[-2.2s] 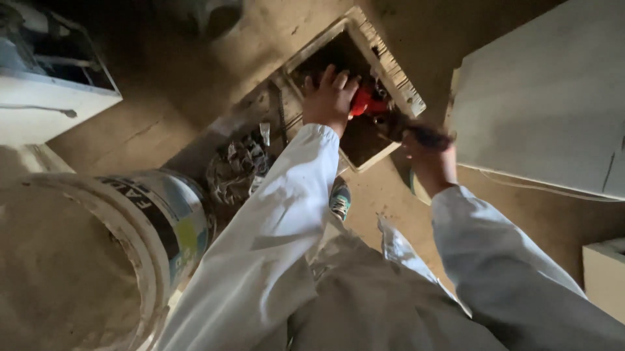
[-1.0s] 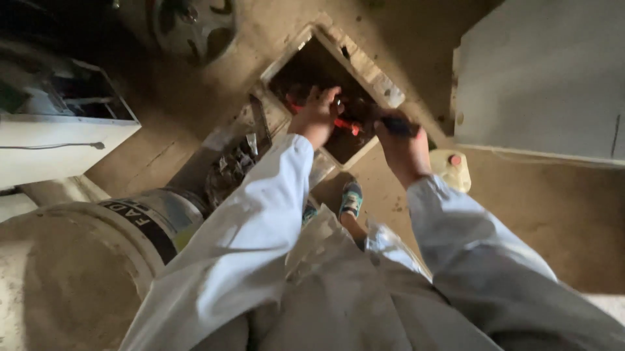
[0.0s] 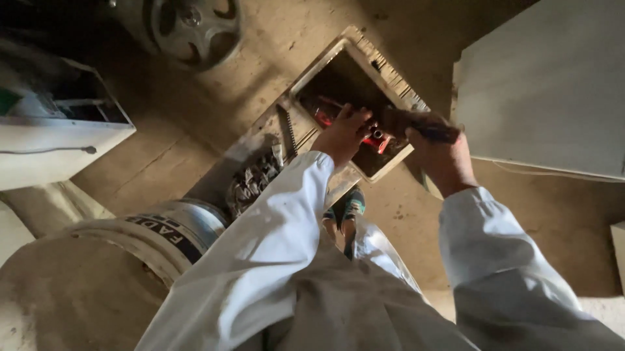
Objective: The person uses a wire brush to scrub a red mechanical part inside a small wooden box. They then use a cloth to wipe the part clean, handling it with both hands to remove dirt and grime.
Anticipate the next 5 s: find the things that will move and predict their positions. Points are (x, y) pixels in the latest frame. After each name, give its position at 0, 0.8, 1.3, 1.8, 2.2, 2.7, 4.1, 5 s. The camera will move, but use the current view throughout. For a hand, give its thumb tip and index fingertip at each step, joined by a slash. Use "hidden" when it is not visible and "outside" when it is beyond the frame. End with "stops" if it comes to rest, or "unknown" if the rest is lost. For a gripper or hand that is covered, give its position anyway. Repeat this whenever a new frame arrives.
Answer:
brush with dark blue, red-tipped handle: (420, 127) (415, 111) (393, 109) (399, 103) (393, 97) (411, 111) (397, 108) (426, 125)
left hand: (367, 130)/(370, 114) (364, 139)/(365, 114) (361, 146)/(351, 132) (356, 146)/(349, 141) (359, 147)/(349, 139) (357, 147)/(348, 142) (350, 146)/(351, 143) (357, 125)/(346, 137)
right hand: (402, 123)/(408, 119) (398, 116)/(407, 114) (381, 118)/(384, 109) (388, 104)/(402, 111) (378, 107)/(401, 125) (393, 115)/(410, 124) (377, 118)/(388, 114) (410, 125)/(406, 121)

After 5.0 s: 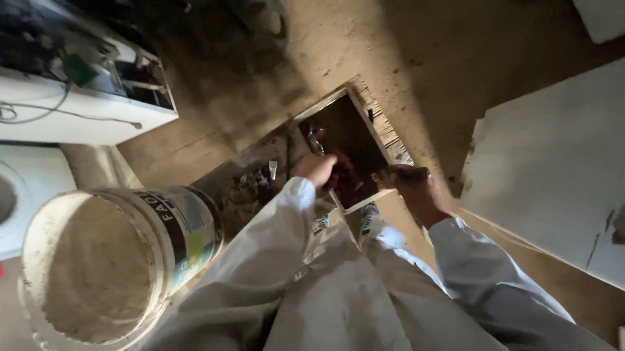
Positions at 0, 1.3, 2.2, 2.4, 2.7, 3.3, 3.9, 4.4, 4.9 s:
red metal hydraulic jack body: (337, 170) (325, 147) (336, 141) (335, 145) (334, 144) (327, 152) (312, 164) (306, 166) (305, 165)
brush with dark blue, red-tipped handle: (402, 176) (368, 154) (383, 149) (379, 157) (375, 152) (397, 170) (375, 150) (376, 147) (378, 156)
left hand: (339, 162)/(332, 170) (321, 146)/(321, 149) (324, 146)/(312, 134) (314, 142)/(311, 129) (318, 151)/(310, 133) (312, 171)/(303, 157) (310, 166)/(297, 167) (293, 155)/(297, 170) (290, 150)/(295, 163)
right hand: (387, 173)/(387, 169) (349, 148)/(367, 153) (374, 152)/(385, 157) (367, 155)/(376, 157) (363, 150)/(375, 157) (381, 163)/(383, 162) (359, 147)/(367, 141) (362, 140)/(368, 145) (365, 150)/(379, 165)

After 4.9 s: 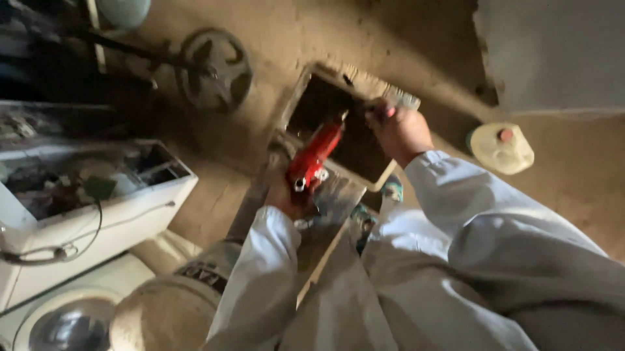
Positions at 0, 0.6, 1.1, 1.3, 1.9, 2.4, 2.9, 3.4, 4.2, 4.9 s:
red metal hydraulic jack body: (313, 162) (313, 162) (309, 157) (303, 162) (320, 118) (324, 110) (319, 118) (317, 114) (329, 108) (336, 107)
brush with dark blue, red-tipped handle: (379, 112) (364, 114) (351, 123) (354, 123) (384, 117) (376, 107) (392, 102) (377, 103) (361, 149) (388, 129)
left hand: (291, 156)/(303, 165) (296, 154)/(306, 159) (299, 159)/(311, 166) (286, 145)/(303, 155) (309, 102)/(300, 115) (314, 85)/(300, 101) (306, 86)/(300, 101) (311, 91)/(304, 105) (315, 81)/(308, 106) (334, 81)/(325, 112)
right hand: (362, 115)/(385, 121) (358, 121)/(364, 114) (342, 131)/(344, 122) (336, 134)/(333, 118) (368, 116)/(369, 108) (358, 103)/(360, 103) (364, 105)/(365, 93) (359, 109)/(359, 97) (347, 150)/(357, 135) (369, 133)/(362, 121)

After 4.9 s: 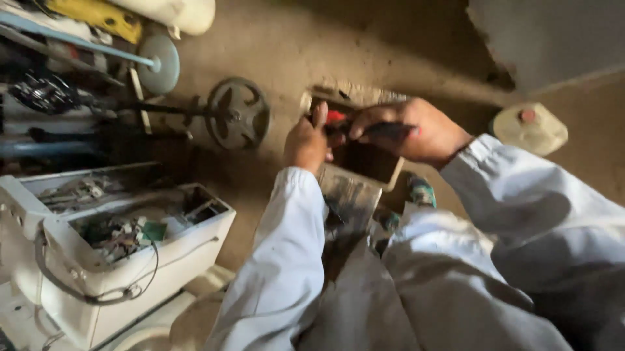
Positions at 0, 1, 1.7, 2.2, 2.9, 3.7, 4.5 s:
red metal hydraulic jack body: (332, 122) (320, 145) (311, 135) (309, 140) (307, 147) (310, 153) (303, 153)
brush with dark blue, red-tipped handle: (376, 131) (368, 162) (358, 125) (354, 163) (351, 144) (366, 134) (340, 145)
left hand: (324, 101)/(325, 128) (304, 124)/(299, 141) (298, 116)/(292, 129) (291, 123)/(285, 134) (290, 133)/(286, 136) (294, 145)/(297, 139) (288, 157)/(288, 138)
right hand: (360, 138)/(351, 128) (359, 165)/(355, 155) (348, 136)/(345, 122) (348, 175)/(336, 162) (347, 151)/(342, 143) (359, 143)/(358, 132) (340, 153)/(333, 139)

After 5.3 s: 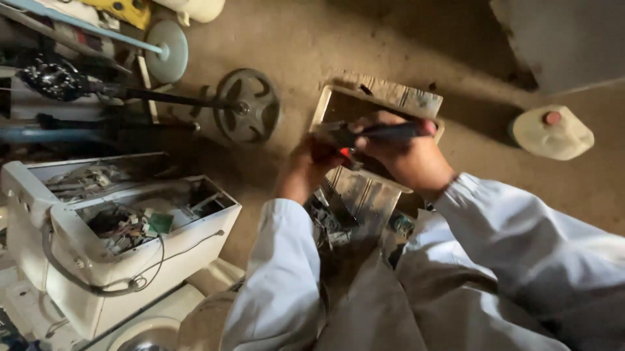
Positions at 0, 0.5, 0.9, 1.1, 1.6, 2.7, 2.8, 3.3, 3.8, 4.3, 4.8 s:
red metal hydraulic jack body: (332, 151) (337, 146) (335, 137) (342, 143) (346, 145) (335, 142) (329, 143) (325, 146) (325, 150) (315, 181) (257, 261)
brush with dark blue, red-tipped handle: (376, 132) (365, 134) (342, 141) (352, 111) (336, 85) (408, 128) (395, 125) (382, 129) (376, 119) (390, 170) (385, 169)
left hand: (348, 160)/(330, 147) (348, 151)/(327, 138) (360, 151)/(337, 139) (361, 153)/(336, 136) (359, 153)/(339, 134) (336, 165)/(325, 119) (334, 163)/(322, 122) (328, 168)/(308, 131) (335, 164)/(305, 143) (289, 194)/(300, 197) (236, 300)/(247, 279)
right hand: (354, 142)/(357, 128) (351, 142)/(351, 125) (335, 153)/(333, 138) (330, 134)/(328, 125) (332, 110)/(332, 87) (379, 142)/(380, 127) (359, 143)/(364, 120) (372, 139)/(376, 139) (358, 129)/(363, 131) (393, 162)/(384, 155) (366, 203)/(353, 196)

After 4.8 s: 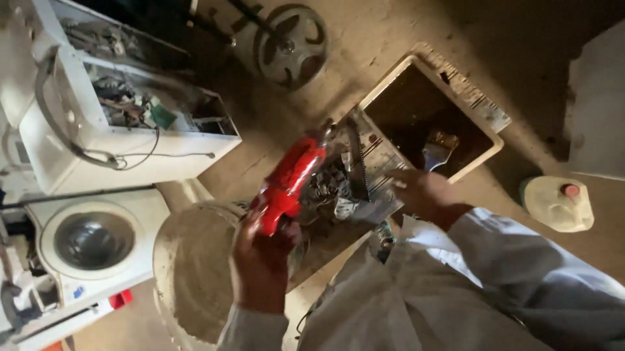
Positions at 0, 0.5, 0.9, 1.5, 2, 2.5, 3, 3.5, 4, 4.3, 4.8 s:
red metal hydraulic jack body: (289, 185) (241, 248) (235, 287) outside outside outside outside outside outside outside outside
dirty gray cloth rag: (330, 190) (327, 198) (362, 203) (379, 252) (481, 349) outside outside outside outside outside outside
left hand: (258, 210)/(270, 197) (206, 293)/(221, 278) (204, 325)/(222, 291) outside outside outside outside outside outside outside outside
right hand: (391, 185)/(382, 173) (336, 205)/(314, 197) (353, 230)/(357, 229) (349, 287)/(354, 271) outside outside outside outside outside outside outside

